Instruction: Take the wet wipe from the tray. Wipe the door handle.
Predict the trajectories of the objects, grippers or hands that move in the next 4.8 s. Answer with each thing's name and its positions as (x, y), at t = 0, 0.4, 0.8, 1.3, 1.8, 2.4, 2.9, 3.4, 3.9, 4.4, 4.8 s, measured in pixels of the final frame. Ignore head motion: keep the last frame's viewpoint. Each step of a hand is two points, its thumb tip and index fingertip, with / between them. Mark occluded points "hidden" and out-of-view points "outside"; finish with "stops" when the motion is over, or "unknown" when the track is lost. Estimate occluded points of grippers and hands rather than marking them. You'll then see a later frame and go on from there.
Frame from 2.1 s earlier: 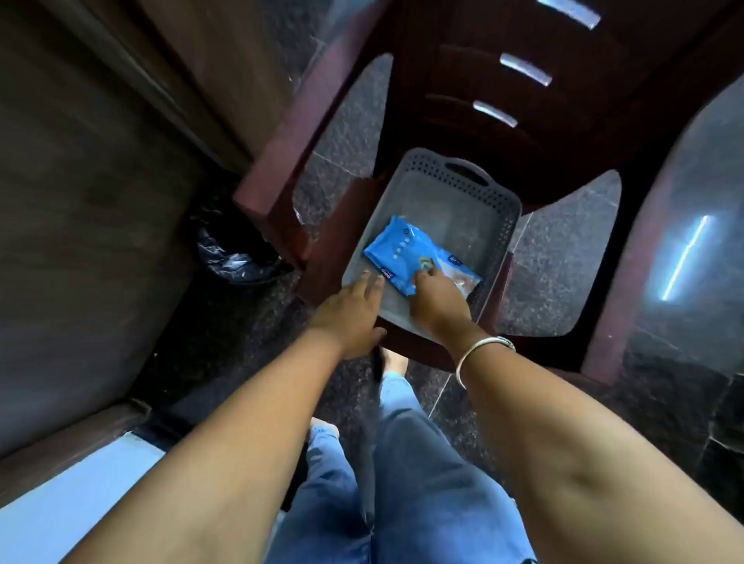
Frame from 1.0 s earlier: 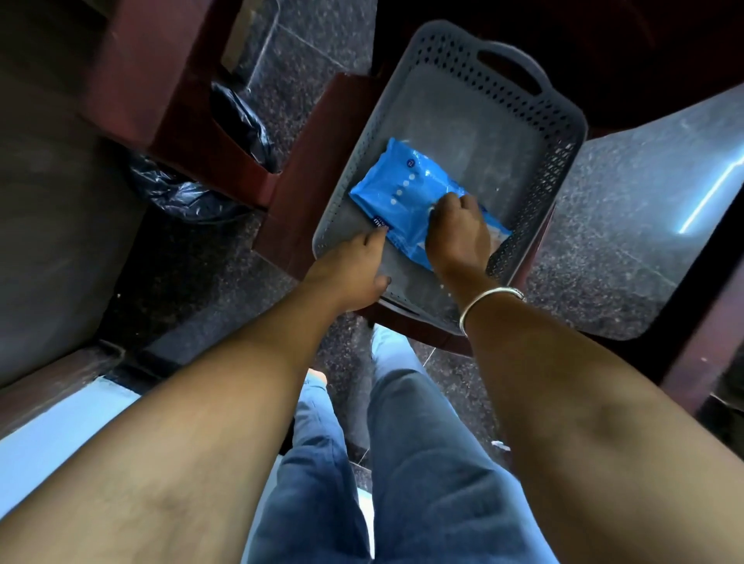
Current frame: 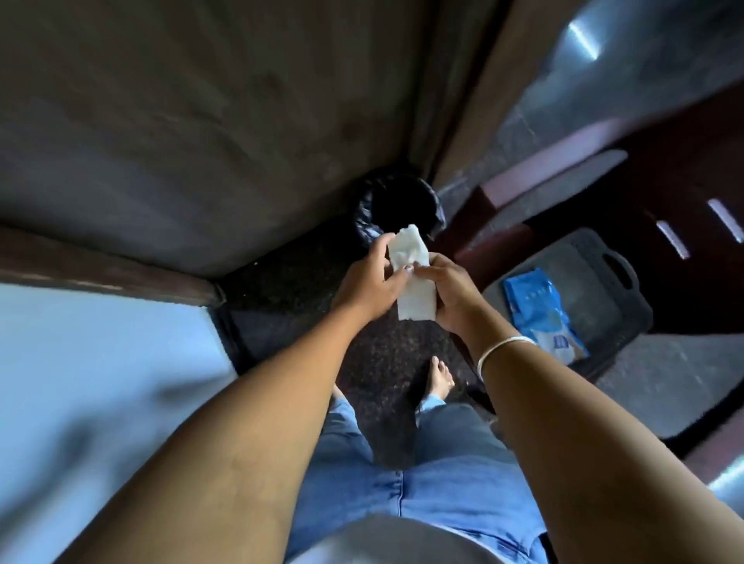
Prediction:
white wet wipe: (413, 273) (174, 254) outside outside outside outside outside outside outside outside outside
left hand: (410, 267)/(395, 235) (152, 249)/(128, 229) outside outside outside outside outside outside outside outside outside
right hand: (410, 271)/(411, 265) (172, 239)/(168, 238) outside unknown

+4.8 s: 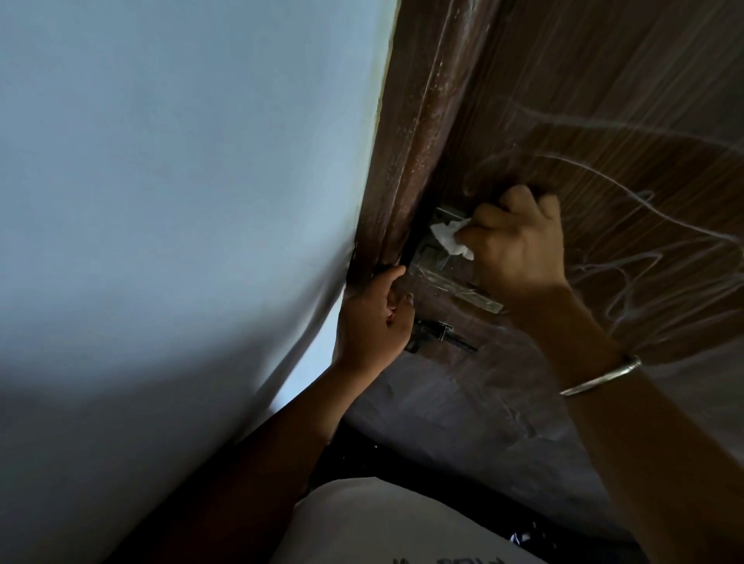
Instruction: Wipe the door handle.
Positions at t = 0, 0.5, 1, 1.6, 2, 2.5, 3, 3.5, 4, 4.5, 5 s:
white wet wipe: (451, 237) (461, 231) (457, 237) (408, 271) (421, 257) (423, 264) (430, 265) (443, 272) (511, 290) (489, 313) (457, 292)
left hand: (407, 293)/(404, 264) (404, 293)/(401, 264) (408, 293)/(406, 267) (399, 290)/(402, 269) (398, 292)/(398, 265) (406, 297)/(406, 275) (421, 295)/(421, 252) (445, 294)/(437, 261) (418, 293)/(431, 257) (398, 288)/(426, 261) (385, 293)/(424, 258)
right hand: (476, 234)/(473, 241) (483, 242)/(477, 246) (468, 240)/(465, 239) (413, 272)/(404, 260) (436, 271)/(424, 254) (460, 279)/(437, 259) (450, 290)/(435, 271) (459, 293)/(444, 281) (525, 304)/(525, 282) (486, 321)/(492, 307) (473, 314)/(469, 298)

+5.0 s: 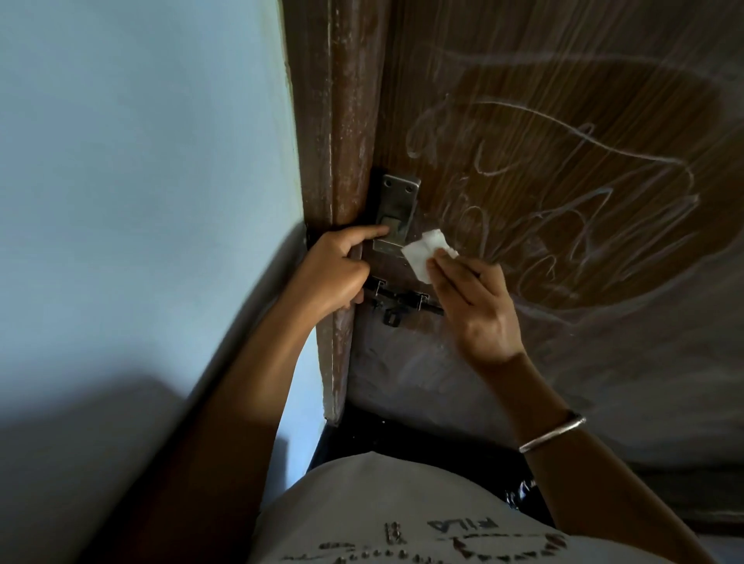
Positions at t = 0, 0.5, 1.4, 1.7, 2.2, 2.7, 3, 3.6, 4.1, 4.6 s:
white wet wipe: (427, 254) (395, 257) (459, 268) (467, 271) (454, 277) (445, 271) (453, 272) (428, 263) (452, 263) (476, 263)
left hand: (351, 266)/(387, 222) (354, 268)/(386, 224) (362, 271)/(390, 226) (367, 270)/(390, 226) (371, 272)/(390, 228) (371, 270)/(392, 228) (370, 275)/(392, 228) (370, 266)/(391, 229) (370, 271)/(388, 232) (367, 274)/(390, 227)
right hand: (445, 273)/(440, 257) (407, 265)/(401, 257) (482, 261)/(471, 251) (468, 282)/(467, 269) (468, 266)/(444, 257) (470, 248)/(441, 248) (464, 226)/(445, 248) (415, 234)/(407, 223) (404, 222)/(426, 245) (480, 275)/(485, 269)

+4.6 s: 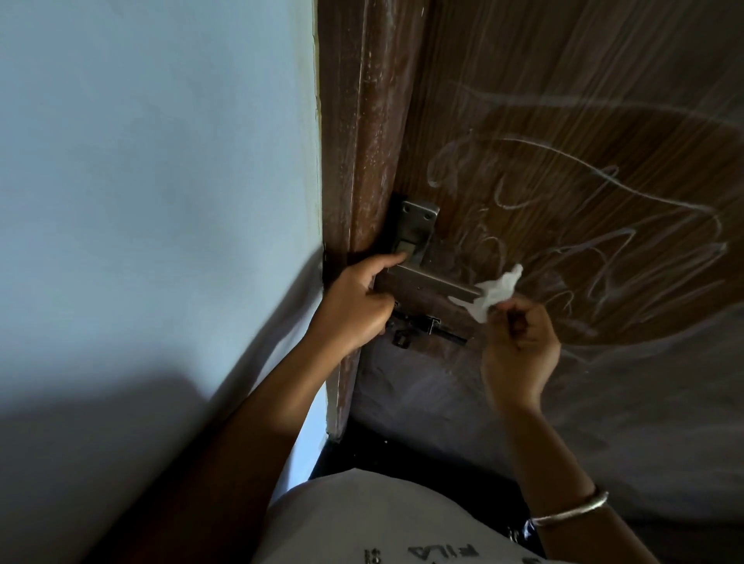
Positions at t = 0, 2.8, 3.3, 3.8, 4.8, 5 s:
white wet wipe: (491, 293) hidden hidden (403, 267) (392, 208) (393, 210)

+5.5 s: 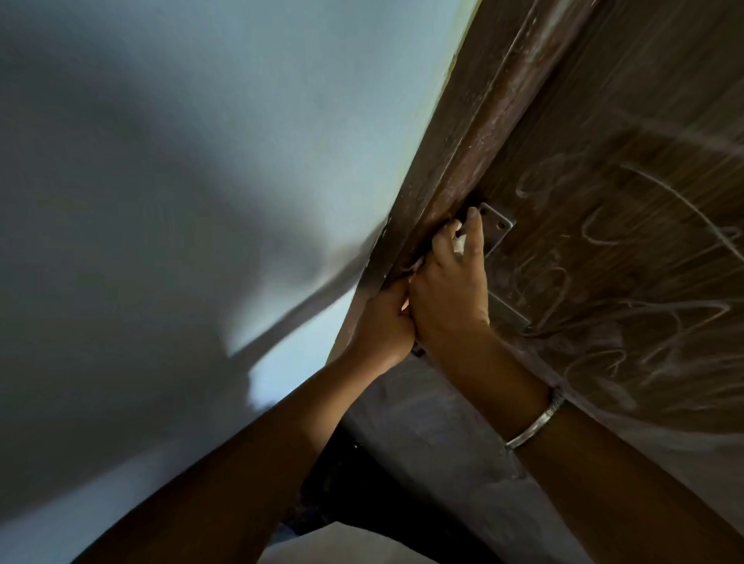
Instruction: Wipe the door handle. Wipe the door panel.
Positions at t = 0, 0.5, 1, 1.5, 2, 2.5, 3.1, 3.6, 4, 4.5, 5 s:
white wet wipe: (459, 242) (462, 229) (466, 216) (469, 200) (574, 152) (552, 150) (571, 110) (736, 159) outside outside outside
left hand: (412, 308)/(430, 274) (420, 328)/(433, 309) (444, 316)/(446, 249) (479, 307)/(469, 221) (515, 251)/(511, 161) (493, 240)/(513, 152) (512, 234)/(535, 146) (537, 229)/(579, 134) (627, 258)/(686, 166) (731, 320)/outside (719, 347)/outside
right hand: (410, 290)/(425, 259) (425, 306)/(428, 292) (441, 266)/(450, 278) (479, 236)/(478, 227) (555, 176)/(601, 150) (529, 190)/(541, 156) (514, 183)/(544, 114) (615, 210)/(739, 153) outside (732, 313)/outside outside

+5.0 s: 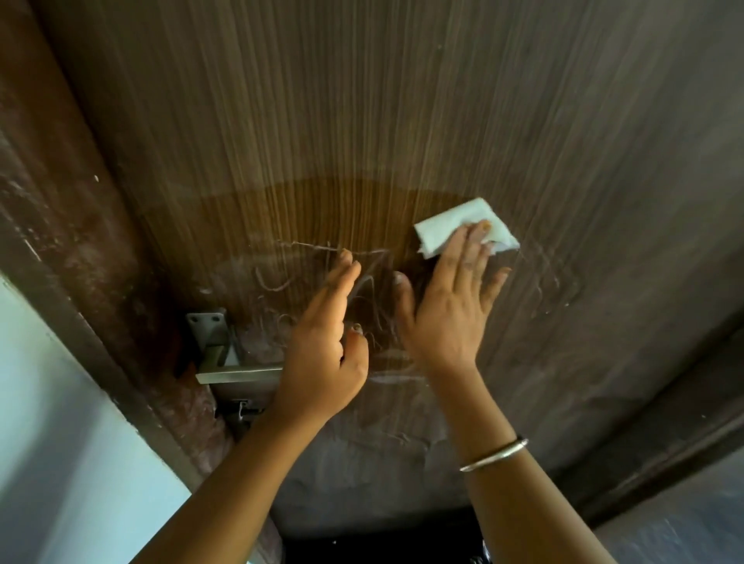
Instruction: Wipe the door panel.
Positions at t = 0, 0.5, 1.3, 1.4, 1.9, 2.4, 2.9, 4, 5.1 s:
white wet wipe: (465, 228) (455, 283) (396, 333) (395, 283) (312, 255) (244, 291) (247, 269) (257, 334) (295, 334)
left hand: (356, 323)/(353, 260) (344, 337)/(342, 279) (315, 382)/(304, 328) (303, 386)/(293, 333) (254, 378)/(240, 326) (222, 392)/(209, 342) (221, 410)/(215, 358) (227, 413)/(221, 363) (266, 404)/(258, 365)
right hand: (401, 271)/(470, 227) (395, 324)/(453, 279) (358, 392)/(383, 336) (356, 336)/(386, 282) (303, 314)/(297, 257) (265, 337)/(240, 291) (268, 322)/(240, 275) (302, 364)/(261, 337) (299, 395)/(288, 349)

